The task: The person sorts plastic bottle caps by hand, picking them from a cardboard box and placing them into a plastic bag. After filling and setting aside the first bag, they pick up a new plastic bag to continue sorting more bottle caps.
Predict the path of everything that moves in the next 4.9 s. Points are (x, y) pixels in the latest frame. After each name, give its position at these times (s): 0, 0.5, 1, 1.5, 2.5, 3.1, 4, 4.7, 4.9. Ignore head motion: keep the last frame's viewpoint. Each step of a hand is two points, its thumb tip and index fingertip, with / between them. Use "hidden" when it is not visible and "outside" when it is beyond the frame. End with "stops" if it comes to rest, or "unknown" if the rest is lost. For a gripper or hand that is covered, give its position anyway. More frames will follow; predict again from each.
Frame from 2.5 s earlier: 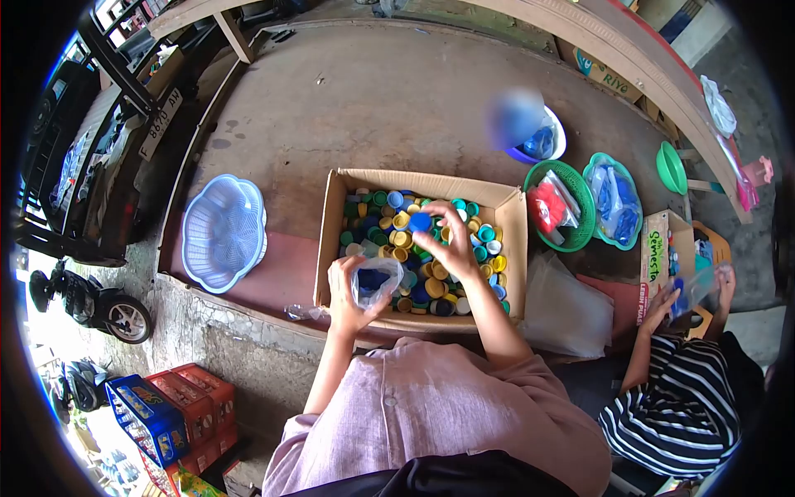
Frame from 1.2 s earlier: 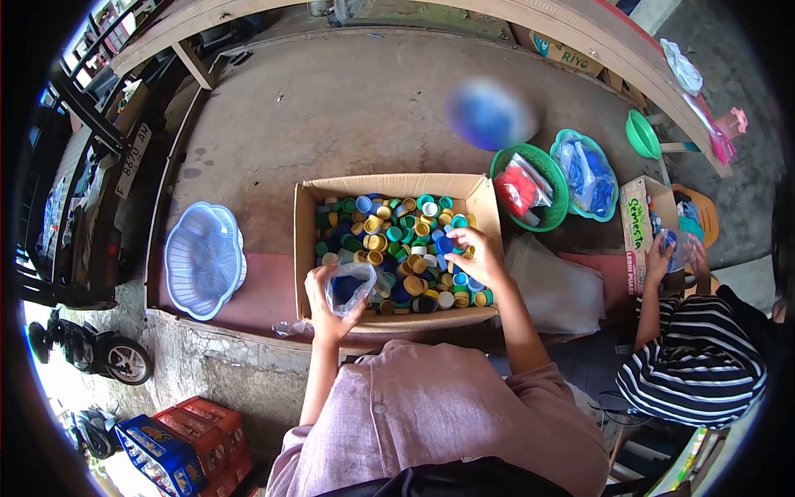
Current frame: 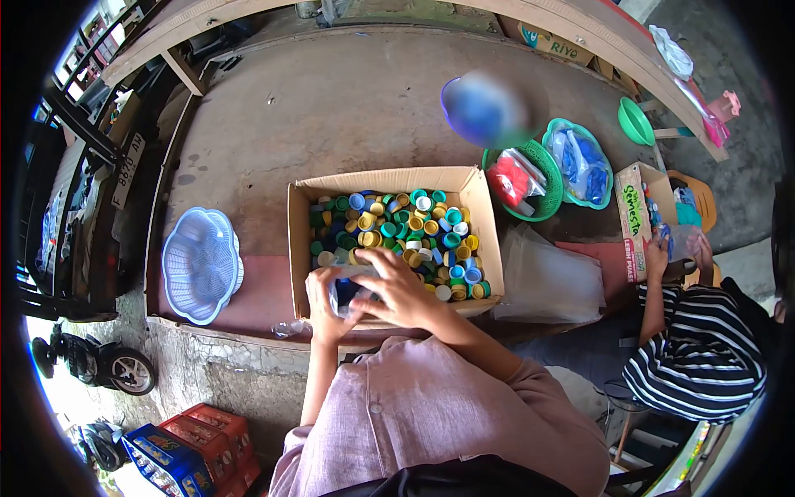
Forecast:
clear plastic bag with blue caps: (349, 291) (353, 262) (414, 269) (407, 291) (425, 330) (476, 235) (380, 301) (355, 281) (363, 287)
left hand: (367, 295)/(335, 266) (363, 309)/(295, 261) (379, 279)/(375, 252) (401, 304)/(390, 265) (369, 319)/(399, 305) (364, 310)/(389, 288) (404, 314)/(367, 252) (372, 284)/(328, 249) (376, 287)/(341, 256)
right hand: (354, 303)/(358, 277) (372, 276)/(358, 243) (454, 268)/(441, 239) (456, 293)/(444, 273) (456, 352)/(444, 315) (474, 270)/(487, 230) (404, 301)/(388, 294) (461, 234)/(458, 221) (461, 231)/(458, 225)

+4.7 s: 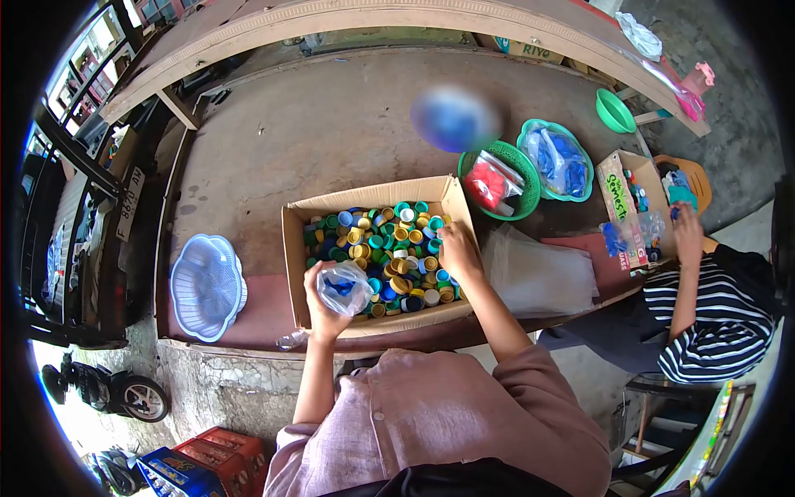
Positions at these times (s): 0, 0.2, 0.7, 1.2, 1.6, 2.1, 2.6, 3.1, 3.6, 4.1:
right hand: (443, 240)/(439, 228) (444, 237)/(442, 232) (433, 211)/(432, 208) (429, 218)/(428, 208) (412, 251)/(415, 224) (412, 241)/(415, 225) (422, 216)/(413, 216) (408, 241)/(415, 234) (410, 240)/(419, 228) (414, 226)/(424, 214)

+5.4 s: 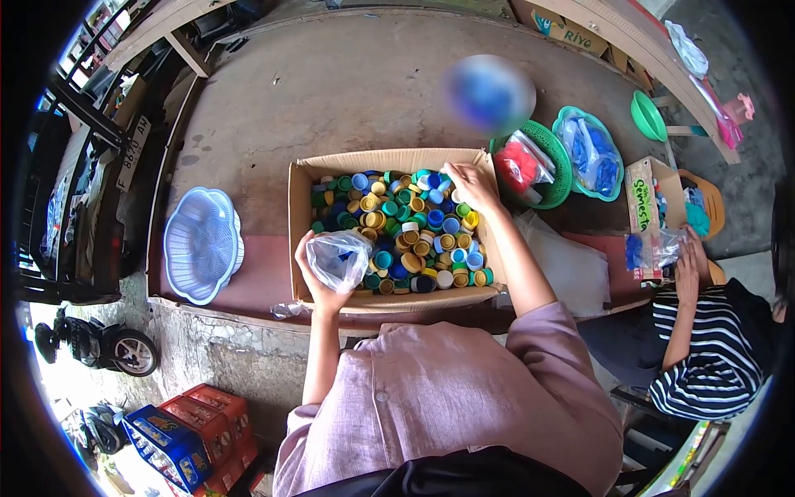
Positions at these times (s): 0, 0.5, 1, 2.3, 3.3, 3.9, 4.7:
right hand: (442, 166)/(445, 168) (401, 211)/(397, 203) (440, 207)/(445, 190) (348, 278)/(339, 237) (455, 194)/(447, 188) (350, 256)/(350, 253) (441, 219)/(440, 206)

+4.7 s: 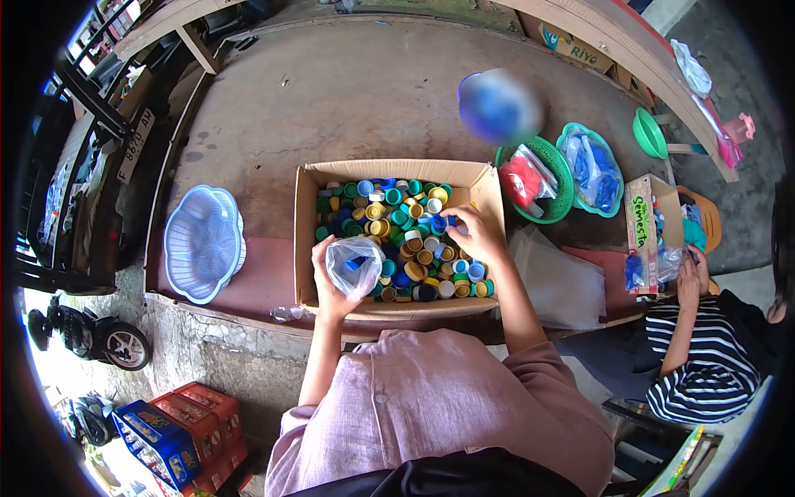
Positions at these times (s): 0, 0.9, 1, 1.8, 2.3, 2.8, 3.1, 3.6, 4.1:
clear plastic bag with blue caps: (354, 266) (356, 267) (357, 268) (397, 235) (403, 277) (404, 309) (409, 316) (405, 310) (405, 310)
blue bottle cap: (439, 222) (471, 207) (451, 217) hidden hidden hidden hidden hidden hidden
left hand: (371, 270)/(328, 233) (371, 271)/(329, 234) (375, 272)/(332, 236) (311, 260)/(370, 226) (383, 307)/(360, 267) (377, 324)/(379, 290) (373, 325)/(375, 293) (367, 335)/(362, 290) (397, 348)/(387, 307)
right hand: (446, 230)/(445, 217) (461, 209)/(471, 193) (444, 222)/(461, 199) (454, 195)/(435, 176) (433, 284)/(459, 235) (403, 324)/(431, 270) (418, 317)/(433, 276) (418, 308)/(442, 268) (419, 306)/(437, 268)

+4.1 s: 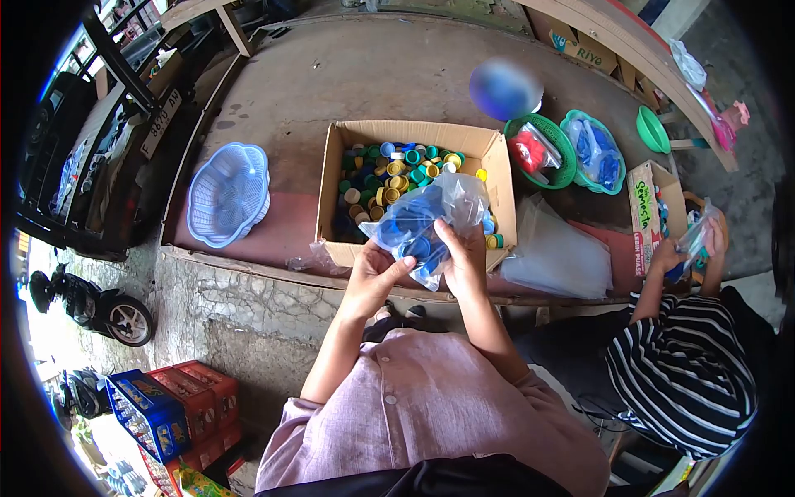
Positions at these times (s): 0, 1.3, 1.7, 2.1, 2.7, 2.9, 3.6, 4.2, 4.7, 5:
clear plastic bag with blue caps: (422, 225) (424, 230) (423, 235) (424, 233) (421, 227) (420, 225) (362, 206) (338, 180) stops
left hand: (413, 256)/(406, 224) (399, 271)/(395, 227) (397, 248)/(396, 224) (393, 234)/(403, 225) (389, 230)/(400, 221) (388, 230)/(398, 220) (396, 219)/(338, 167) (365, 183)/(318, 158) stops
right hand: (436, 221)/(451, 193) (448, 243)/(474, 192) (439, 236)/(466, 193) (436, 223)/(463, 190) (440, 211)/(467, 180) (450, 205)/(470, 178) (361, 255)/(361, 205) (466, 199)/(464, 195) (471, 213)/(466, 208) (480, 207)/(470, 200)

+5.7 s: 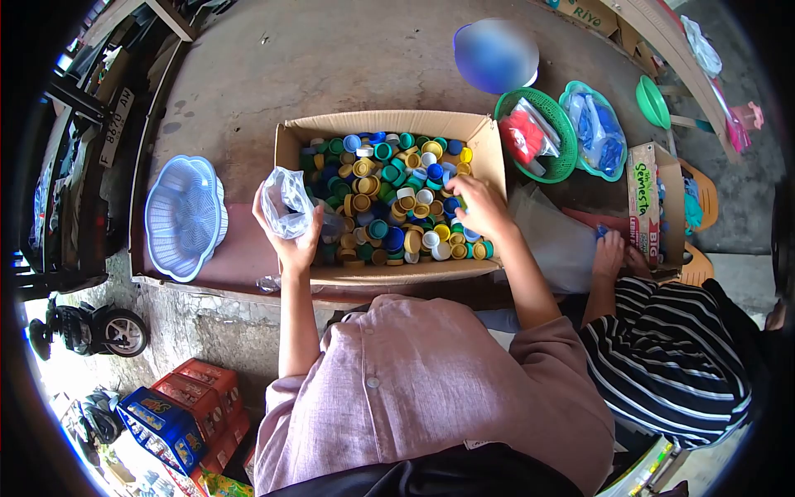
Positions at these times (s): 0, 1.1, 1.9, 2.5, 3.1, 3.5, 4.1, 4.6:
clear plastic bag with blue caps: (288, 204) (292, 203) (301, 205) (308, 207) (149, 191) (241, 230) (252, 223) (256, 224)
blue bottle cap: hidden (462, 190) (392, 195) (311, 205) hidden hidden hidden hidden
right hand: (455, 211)/(448, 189) (451, 193)/(458, 180) (457, 176)/(450, 182) (307, 229)/(318, 211) (317, 100)/(309, 96) (322, 189)/(324, 177) (338, 185)/(334, 179) (328, 176)/(325, 157)

